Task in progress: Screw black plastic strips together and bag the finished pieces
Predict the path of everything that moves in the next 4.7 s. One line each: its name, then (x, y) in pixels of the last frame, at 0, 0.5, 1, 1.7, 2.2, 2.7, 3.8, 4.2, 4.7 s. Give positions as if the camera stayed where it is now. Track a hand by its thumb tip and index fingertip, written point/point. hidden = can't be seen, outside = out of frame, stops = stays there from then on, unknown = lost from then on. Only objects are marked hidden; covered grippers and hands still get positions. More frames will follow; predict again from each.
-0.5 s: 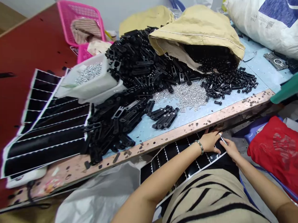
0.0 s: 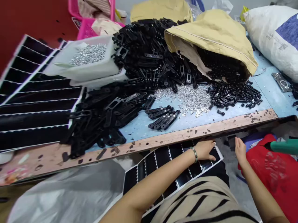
sheet of black stickers: (170, 164) (167, 177) stops
row of black stickers: (231, 141) (162, 146) (160, 148) (155, 147) (145, 143) (111, 178) (145, 147) stops
left hand: (220, 161)/(217, 147) (168, 147)/(178, 139) (153, 149)/(163, 136) (150, 148)/(160, 135) (143, 143)/(153, 132) (105, 196)/(126, 182) (141, 147)/(150, 133) (142, 146)/(151, 132) (132, 140)/(145, 132)
right hand: (235, 139)/(232, 144) (174, 163)/(172, 147) (166, 121)/(173, 123) (162, 123)/(168, 127) (166, 123)/(174, 113) (161, 124)/(159, 122) (156, 124)/(159, 124) (158, 125)/(161, 126) (138, 136)/(132, 140)

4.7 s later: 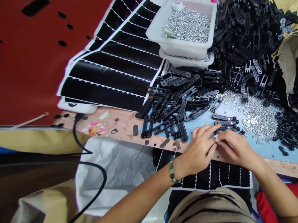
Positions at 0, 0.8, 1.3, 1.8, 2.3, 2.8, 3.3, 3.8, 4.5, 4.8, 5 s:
row of black stickers: (214, 150) (211, 148) (210, 149) (211, 148) (211, 147) (211, 145) (211, 144) (213, 142) (211, 140) stops
left hand: (214, 144)/(223, 138) (208, 142)/(220, 132) (206, 145)/(218, 135) (208, 143)/(219, 133) (209, 141)/(220, 137) (209, 139)/(220, 122) (211, 138)/(220, 128) (210, 138)/(222, 126) (212, 134)/(218, 121) stops
right hand: (222, 145)/(216, 145) (225, 127)/(225, 127) (226, 126)/(226, 127) (225, 127)/(225, 129) (225, 140)/(220, 141) (233, 131)/(231, 131) (228, 121)/(227, 122) (229, 120)/(230, 121) (229, 115)/(227, 118) (225, 115)/(224, 118) (224, 115)/(223, 118)

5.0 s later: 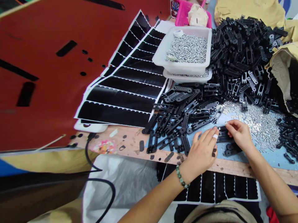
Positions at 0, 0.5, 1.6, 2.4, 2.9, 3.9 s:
row of black stickers: (215, 152) (215, 149) (217, 146) (214, 147) (216, 148) (219, 146)
right hand: (226, 125)/(225, 127) (226, 125)/(225, 127) (225, 124)/(225, 127) (225, 125)/(226, 127) (228, 124)/(229, 125) (227, 123)/(233, 118)

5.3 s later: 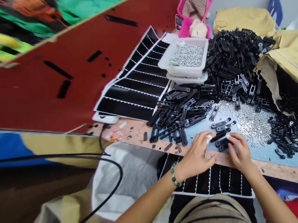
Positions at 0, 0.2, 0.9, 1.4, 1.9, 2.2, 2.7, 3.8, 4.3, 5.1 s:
bunch of assembled black strips: (223, 138) (223, 138) (223, 138) (223, 138) (225, 133) (225, 127) (215, 150) hidden hidden hidden
assembled black strip: (220, 135) (210, 169) (201, 73) (200, 77) (200, 65) stops
black plastic strip: hidden hidden hidden hidden hidden hidden hidden (231, 118) (239, 127) (233, 130)
left hand: (213, 154)/(216, 136) (213, 174)/(223, 151) (177, 91)/(178, 74) (193, 81)/(200, 67) (227, 151)/(221, 123) (222, 141)/(224, 124) (215, 164)/(211, 136) (217, 127)/(218, 110) (235, 129)/(232, 130) (231, 132)/(228, 133)
right hand: (230, 144)/(226, 136) (215, 163)/(208, 157) (208, 75)/(209, 74) (202, 81)/(204, 73) (229, 140)/(232, 127) (220, 138)/(219, 125) (254, 134)/(249, 128) (220, 121)/(221, 114) (270, 116)/(267, 113) (237, 137)/(236, 133)

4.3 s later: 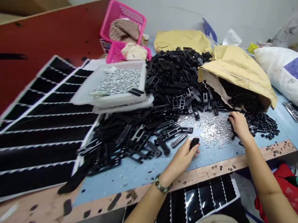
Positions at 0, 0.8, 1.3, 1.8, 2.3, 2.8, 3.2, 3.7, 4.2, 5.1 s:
black plastic strip: (194, 143) (189, 149) (201, 150) (197, 150) (189, 158) (186, 156) stops
black plastic strip: hidden hidden hidden hidden hidden (185, 130) (192, 130) (194, 137) (188, 136) (195, 140)
small black end link: hidden (200, 144) (207, 150) (204, 153) (200, 161) stops
small black end link: hidden hidden hidden hidden hidden hidden (201, 130) (201, 135) (197, 133) (201, 140)
left hand: (199, 144)/(198, 145) (196, 149)/(194, 150) (204, 151)/(207, 149) (199, 150)/(202, 150) (193, 160)/(194, 155) (192, 133)/(194, 129) (198, 132)/(198, 133) (202, 137)/(197, 142) (194, 136)/(196, 135) (197, 140)/(199, 141)
right hand: (230, 117)/(228, 116) (205, 150)/(204, 146) (213, 154)/(208, 151) (209, 156)/(205, 154) (193, 141)/(188, 138) (227, 116)/(229, 117) (208, 130)/(205, 129) (206, 136)/(204, 134) (203, 140)/(206, 140) (205, 142)/(203, 139)

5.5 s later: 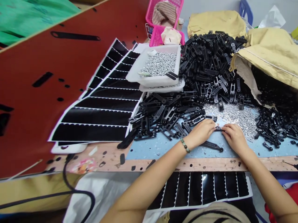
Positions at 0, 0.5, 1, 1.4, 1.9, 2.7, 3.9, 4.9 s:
black plastic strip: (217, 128) (212, 138) stops
black plastic strip: hidden (216, 114) (214, 115) (210, 116) (218, 117) (213, 118) (219, 131) (217, 130)
small black end link: (222, 129) (221, 141) stops
small black end link: hidden hidden hidden hidden (228, 119) (221, 115) (223, 133) (222, 133)
left hand: (216, 128)/(218, 130) (210, 127)/(213, 122) (219, 117)/(215, 120) (214, 118)/(211, 117) (223, 120)/(223, 119) (216, 119)/(215, 121) (220, 129)/(222, 133) (215, 128)/(219, 129)
right hand: (224, 133)/(222, 131) (217, 119)/(214, 115) (253, 109)/(254, 105) (258, 97)/(257, 95) (234, 119)/(232, 120) (221, 127)/(223, 128) (225, 135)/(223, 134) (222, 133)/(220, 133)

